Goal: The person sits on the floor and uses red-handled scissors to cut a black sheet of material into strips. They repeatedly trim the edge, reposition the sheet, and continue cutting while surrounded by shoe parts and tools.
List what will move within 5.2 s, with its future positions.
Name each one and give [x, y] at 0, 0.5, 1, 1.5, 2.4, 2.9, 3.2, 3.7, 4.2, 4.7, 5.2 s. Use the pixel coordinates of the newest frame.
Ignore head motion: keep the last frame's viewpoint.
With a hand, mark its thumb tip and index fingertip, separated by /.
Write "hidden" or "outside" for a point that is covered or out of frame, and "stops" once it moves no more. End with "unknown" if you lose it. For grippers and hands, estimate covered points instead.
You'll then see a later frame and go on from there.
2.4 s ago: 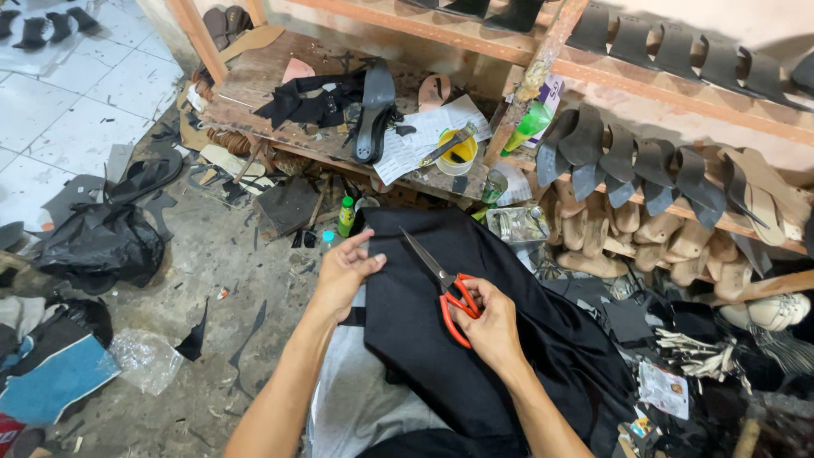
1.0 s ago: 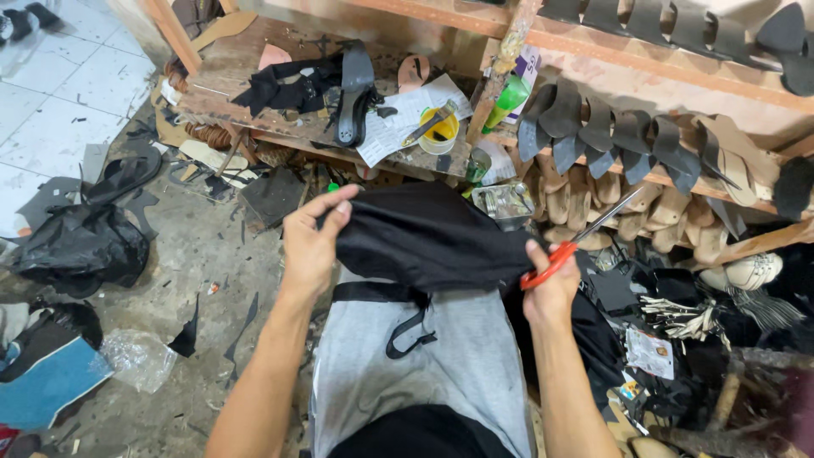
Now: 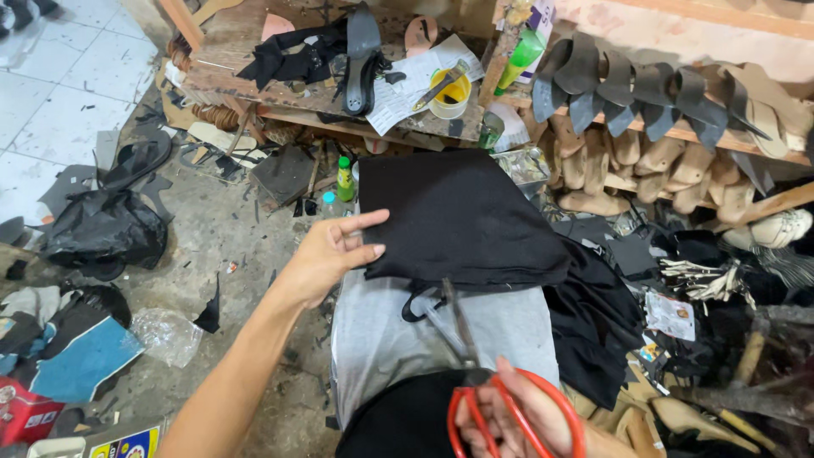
red-handled scissors: [478, 378] [439, 336] [438, 344] [446, 353] [445, 327] [437, 300] [450, 312] [450, 300] [467, 281] [469, 309] [438, 275]
black fabric sheet: [471, 235] [491, 241] [490, 238] [489, 238] [491, 238] [491, 236] [494, 237] [498, 238] [500, 237] [490, 242] [491, 239]
left hand: [379, 255]/[388, 217] [417, 284]/[414, 218] [413, 288]/[405, 217] [414, 279]/[407, 215] [411, 259]/[397, 199] [414, 268]/[396, 197] [408, 247]/[395, 186] [424, 268]/[398, 198] [407, 179]/[397, 137] [415, 252]/[404, 203] [417, 258]/[385, 189]
right hand: [505, 353]/[468, 415] [447, 338]/[418, 359] [451, 345]/[434, 384] [451, 345]/[444, 393] [445, 320]/[447, 365] [435, 291]/[435, 338] [451, 306]/[459, 353] [451, 292]/[454, 333] [468, 279]/[472, 321] [471, 305]/[482, 346] [439, 266]/[444, 313]

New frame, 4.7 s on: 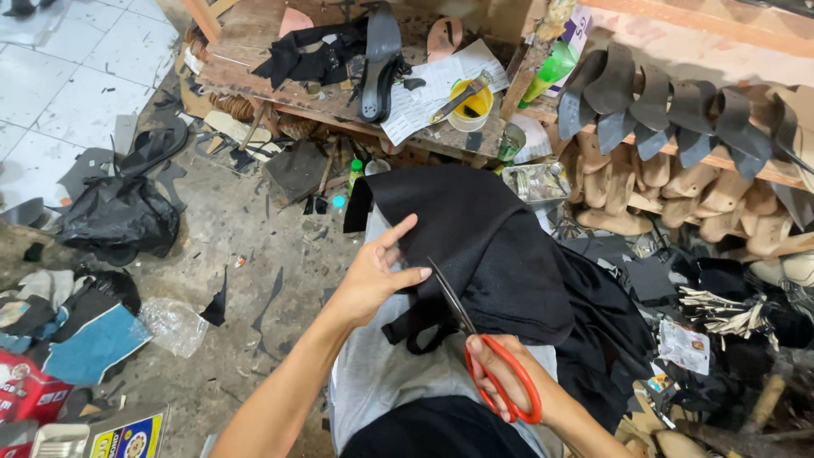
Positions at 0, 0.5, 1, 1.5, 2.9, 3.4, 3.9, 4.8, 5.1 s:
red-handled scissors: [474, 337] [445, 299] [447, 286] [439, 272] [502, 399] [448, 331] [455, 340] [442, 308] [432, 273]
black fabric sheet: [502, 267] [503, 266] [506, 265] [506, 265] [510, 290] [502, 287] [499, 282] [508, 278] [509, 275]
left hand: [423, 272]/[416, 218] [424, 280]/[397, 204] [413, 247]/[392, 180] [413, 247]/[389, 178] [418, 312]/[412, 241] [421, 312]/[401, 226] [416, 268]/[406, 206] [410, 244]/[400, 179] [411, 253]/[394, 182]
right hand: [477, 334]/[485, 377] [446, 291]/[448, 339] [446, 283]/[456, 332] [433, 264]/[447, 311] [499, 428]/outside [448, 325]/[432, 360] [454, 331]/[453, 381] [444, 297]/[448, 346] [431, 267]/[431, 313]

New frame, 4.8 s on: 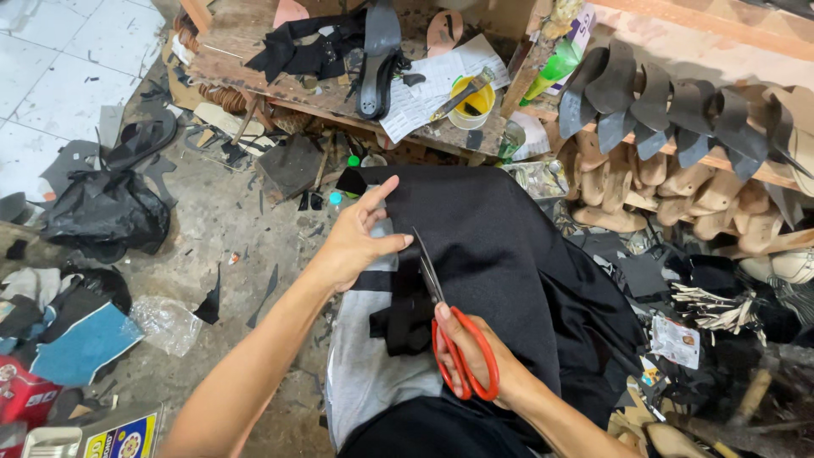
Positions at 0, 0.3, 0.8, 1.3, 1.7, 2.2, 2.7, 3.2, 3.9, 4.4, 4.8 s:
red-handled scissors: [443, 310] [433, 275] [434, 272] [419, 243] [420, 247] [412, 228] [464, 279] [568, 290] [503, 380] [451, 345] [446, 334]
left hand: [410, 244]/[399, 178] [411, 254]/[393, 181] [410, 245]/[389, 174] [401, 230]/[381, 167] [393, 210]/[375, 160] [394, 220]/[369, 162] [391, 225]/[366, 167] [390, 204]/[367, 154] [418, 310]/[409, 249] [419, 311]/[391, 232] [415, 311]/[390, 231]
right hand: [445, 300]/[448, 349] [432, 270]/[431, 315] [436, 265]/[437, 315] [417, 239]/[419, 283] [419, 240]/[430, 287] [410, 223]/[418, 270] [459, 276]/[472, 318] [533, 330]/[556, 314] [521, 385]/[497, 411] [456, 340]/[441, 382] [446, 324]/[444, 369]

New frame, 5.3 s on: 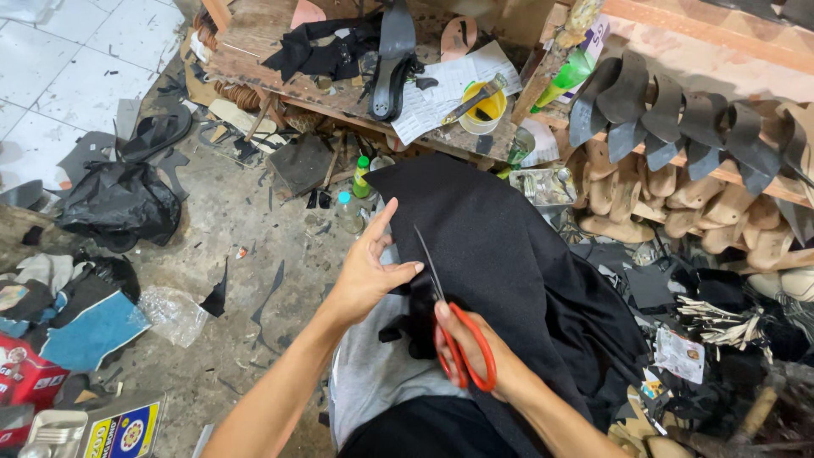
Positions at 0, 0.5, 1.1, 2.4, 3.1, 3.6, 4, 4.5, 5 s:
red-handled scissors: [445, 308] [443, 302] [432, 277] [416, 228] [417, 227] [413, 220] [406, 209] [402, 206] [389, 185]
black fabric sheet: [505, 282] [506, 277] [508, 280] [511, 272] [511, 269] [508, 267] stops
left hand: [414, 270]/[392, 204] [411, 247]/[398, 191] [402, 250]/[385, 180] [398, 212]/[375, 153] [392, 202]/[370, 147] [391, 206]/[369, 147] [387, 188]/[361, 137] [383, 190]/[355, 142] [378, 181]/[357, 143]
right hand: [444, 302]/[442, 344] [442, 292]/[447, 342] [436, 270]/[433, 315] [416, 222]/[417, 268] [417, 222]/[423, 265] [415, 213]/[421, 260] [406, 203]/[413, 250] [402, 200]/[410, 247] [389, 177]/[395, 229]

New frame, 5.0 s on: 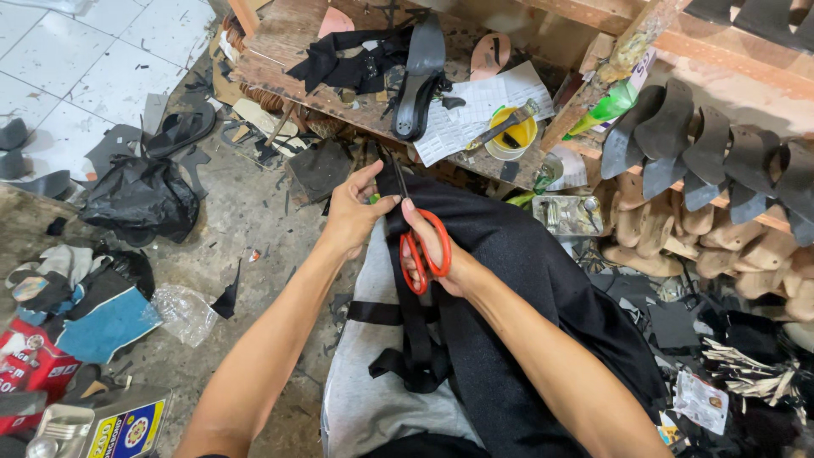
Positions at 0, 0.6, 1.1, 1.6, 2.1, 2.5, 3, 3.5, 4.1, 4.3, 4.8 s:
red-handled scissors: [410, 210] [401, 198] [400, 201] [428, 239] [528, 300] [521, 281] [591, 285] [633, 425] outside [767, 414] [656, 322]
black fabric sheet: [528, 303] [525, 305] [525, 304] [545, 324] [545, 324] [545, 324] [545, 324] [538, 328] [550, 340] [548, 307] [530, 305]
black fabric strip: hidden [413, 299] [413, 299] [376, 261] [391, 286] [467, 309] [444, 348] [374, 377] stops
left hand: [398, 201]/[380, 160] [390, 204]/[380, 168] [389, 203]/[379, 166] [350, 191]/[303, 127] [308, 218]/[281, 184] [436, 314]/[435, 246] [357, 288]/[352, 296] [465, 311]/[461, 298] [437, 230]/[455, 234] [417, 184]/[447, 185] [440, 279]/[436, 293]
right hand: [410, 202]/[412, 255] [402, 188]/[407, 239] [395, 192]/[407, 237] [404, 295]/[387, 266] [494, 344]/[502, 332] [479, 316]/[485, 317] [545, 299]/[557, 283] [605, 419]/[630, 425] [678, 433]/[686, 436] [697, 366]/[712, 374] [613, 312]/[611, 317]

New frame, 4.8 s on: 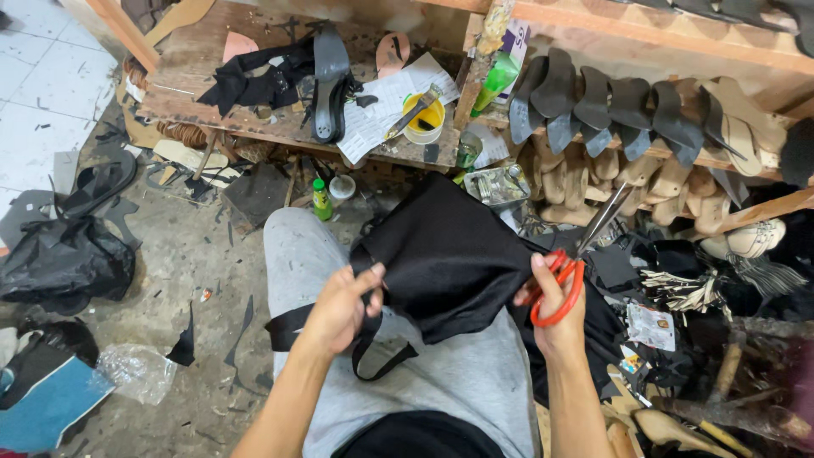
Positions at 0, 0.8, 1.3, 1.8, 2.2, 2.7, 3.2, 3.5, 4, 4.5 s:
red-handled scissors: [575, 257] [572, 272] [515, 427] [469, 380] [465, 384] [470, 399] [463, 362] [473, 373] [462, 334] [457, 316]
black fabric sheet: [458, 263] [460, 266] [479, 267] [491, 293] [491, 290] [491, 286] [492, 280] [487, 281] [486, 273] [491, 268]
left hand: [381, 265]/[381, 280] [452, 310]/[448, 280] [409, 301]/[416, 263] [437, 328]/[430, 244] [442, 332]/[431, 245] [439, 316]/[432, 245] [441, 331]/[423, 248] [434, 296]/[422, 227] [435, 304]/[413, 229] [429, 281]/[405, 214]
right hand: [539, 258]/[540, 264] [533, 273]/[540, 277] [513, 444]/[502, 420] [477, 385]/[446, 396] [479, 389]/[456, 417] [478, 391]/[472, 441] [466, 357]/[463, 404] [473, 367]/[482, 421] [462, 330]/[466, 378] [458, 311]/[465, 359]

